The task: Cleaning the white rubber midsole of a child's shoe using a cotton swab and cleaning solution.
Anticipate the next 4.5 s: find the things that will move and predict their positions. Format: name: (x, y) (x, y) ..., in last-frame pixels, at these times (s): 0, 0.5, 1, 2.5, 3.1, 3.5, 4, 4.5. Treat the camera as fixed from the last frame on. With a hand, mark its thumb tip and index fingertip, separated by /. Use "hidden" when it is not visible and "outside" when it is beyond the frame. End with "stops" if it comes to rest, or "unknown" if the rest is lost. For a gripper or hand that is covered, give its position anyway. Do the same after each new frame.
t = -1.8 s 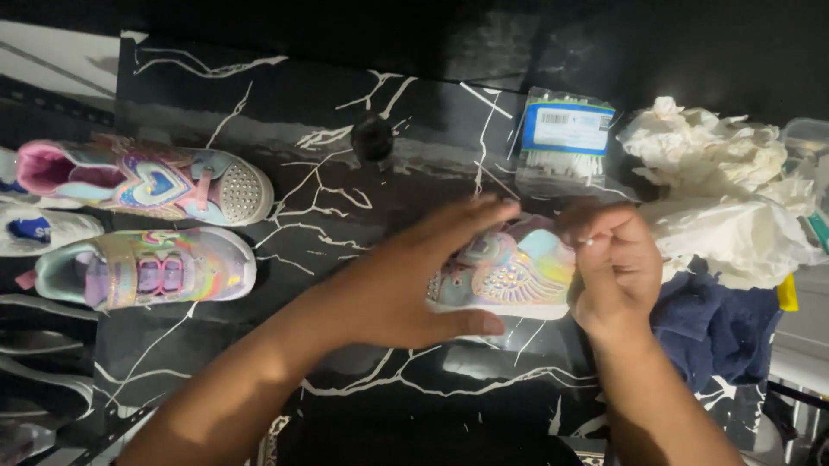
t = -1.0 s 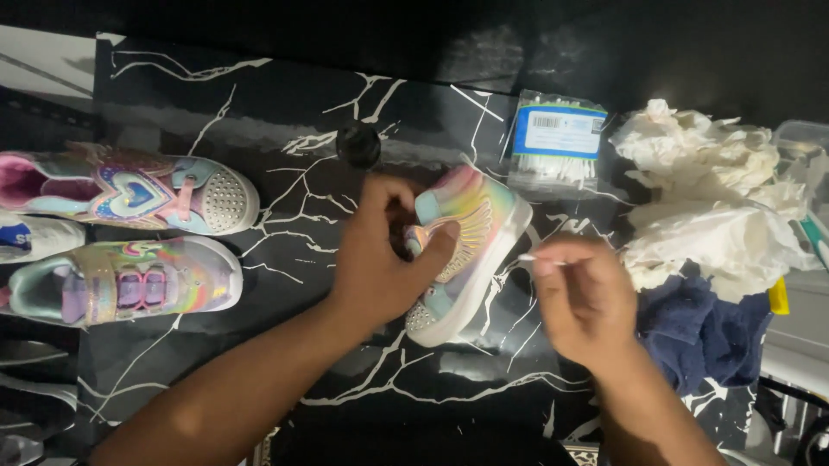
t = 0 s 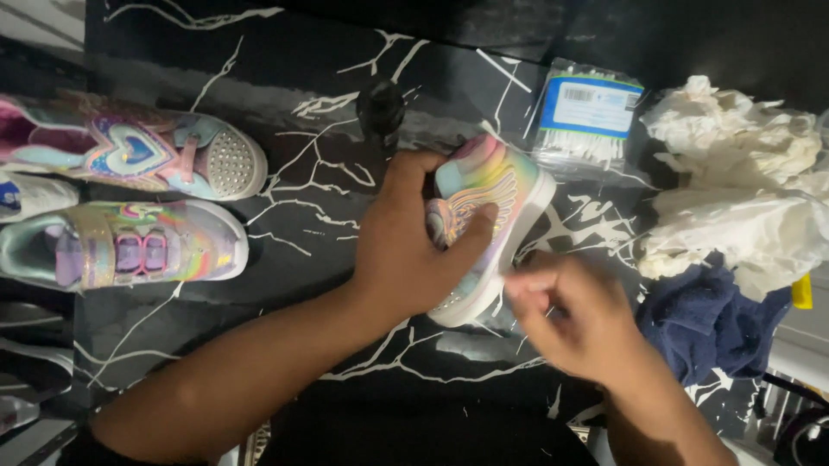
white cotton swab: (509, 273) (446, 330) (431, 327) (535, 250) (537, 228) (538, 241) (522, 257) (514, 273)
left hand: (487, 212)/(448, 170) (483, 211)/(444, 173) (484, 214)/(444, 173) (489, 219)/(464, 153) (489, 222)/(487, 140) (488, 219)/(485, 140) stops
right hand: (518, 300)/(510, 283) (458, 351)/(462, 335) (450, 349)/(438, 327) (535, 256)/(526, 241) (548, 238)/(546, 232) (547, 251)/(546, 242) (525, 279)/(528, 269) (514, 293)/(507, 280)

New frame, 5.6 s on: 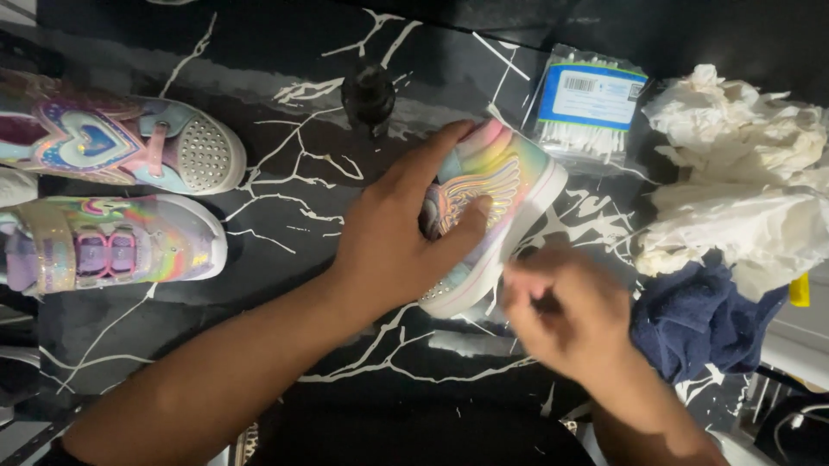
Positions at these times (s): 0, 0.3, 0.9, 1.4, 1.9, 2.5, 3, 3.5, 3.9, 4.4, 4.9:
rainbow high-top sneaker with wing: (490, 215) (490, 213) (481, 229) stops
white cotton swab: (505, 267) (496, 292) (511, 278) (506, 294) (514, 276) (516, 281) (513, 274) (505, 301) (539, 223) (534, 222) (528, 229)
left hand: (479, 206)/(467, 126) (481, 202)/(466, 124) (480, 229)/(477, 119) stops
right hand: (519, 282)/(509, 275) (496, 300)/(496, 301) (519, 284)/(513, 279) (506, 308)/(510, 304) (525, 278)/(516, 271) (528, 288)/(524, 286) (519, 283)/(514, 275) (508, 310)/(508, 312) (553, 228)/(547, 224) (546, 232)/(540, 222) (548, 236)/(533, 227)

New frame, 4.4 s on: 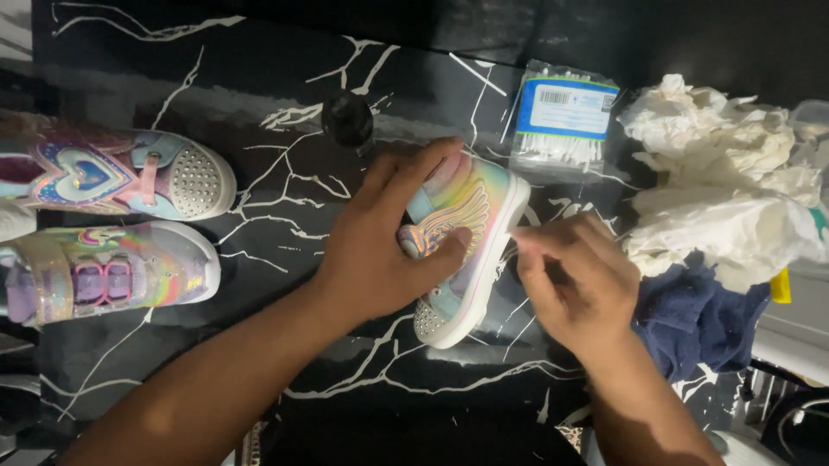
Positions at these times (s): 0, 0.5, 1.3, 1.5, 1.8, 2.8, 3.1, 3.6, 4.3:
white cotton swab: (513, 234) (508, 241) (484, 275) (495, 254) (496, 278) (476, 325) (478, 323) (464, 342) (479, 327)
left hand: (459, 241)/(455, 145) (459, 240)/(456, 145) (460, 240)/(455, 143) (462, 241)/(454, 146) (465, 242)/(453, 146) (477, 251)/(445, 145) stops
right hand: (525, 243)/(519, 234) (528, 247)/(513, 239) (497, 286)/(492, 281) (510, 266)/(499, 256) (509, 278)/(507, 278) (479, 336)/(486, 330) (484, 325)/(488, 322) (471, 344)/(471, 349) (489, 332)/(494, 334)

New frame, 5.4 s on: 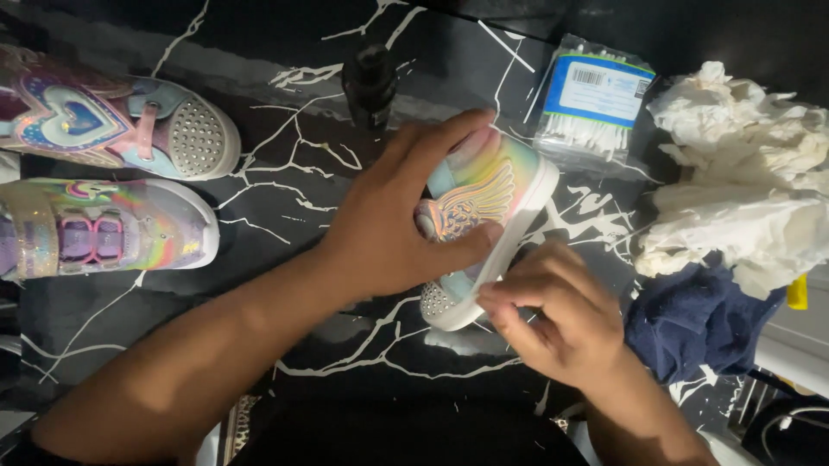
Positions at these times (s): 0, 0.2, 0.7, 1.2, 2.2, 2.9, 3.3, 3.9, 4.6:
white cotton swab: (481, 296) (505, 255) (535, 215) (537, 226) (527, 233) (518, 241) (509, 261) (503, 280) (491, 284)
left hand: (486, 231)/(484, 116) (486, 247)/(499, 124) (487, 230)/(490, 120) (485, 230)/(488, 118) (486, 230)/(489, 117) (488, 230)/(488, 117) (487, 230)/(490, 115) (488, 227)/(487, 116) (484, 232)/(483, 118)
right hand: (486, 301)/(489, 294) (515, 260)/(516, 261) (548, 226)/(544, 216) (542, 232)/(543, 235) (534, 240)/(531, 233) (529, 251)/(523, 247) (519, 268)/(514, 262) (511, 295)/(509, 285) (507, 294)/(500, 284)

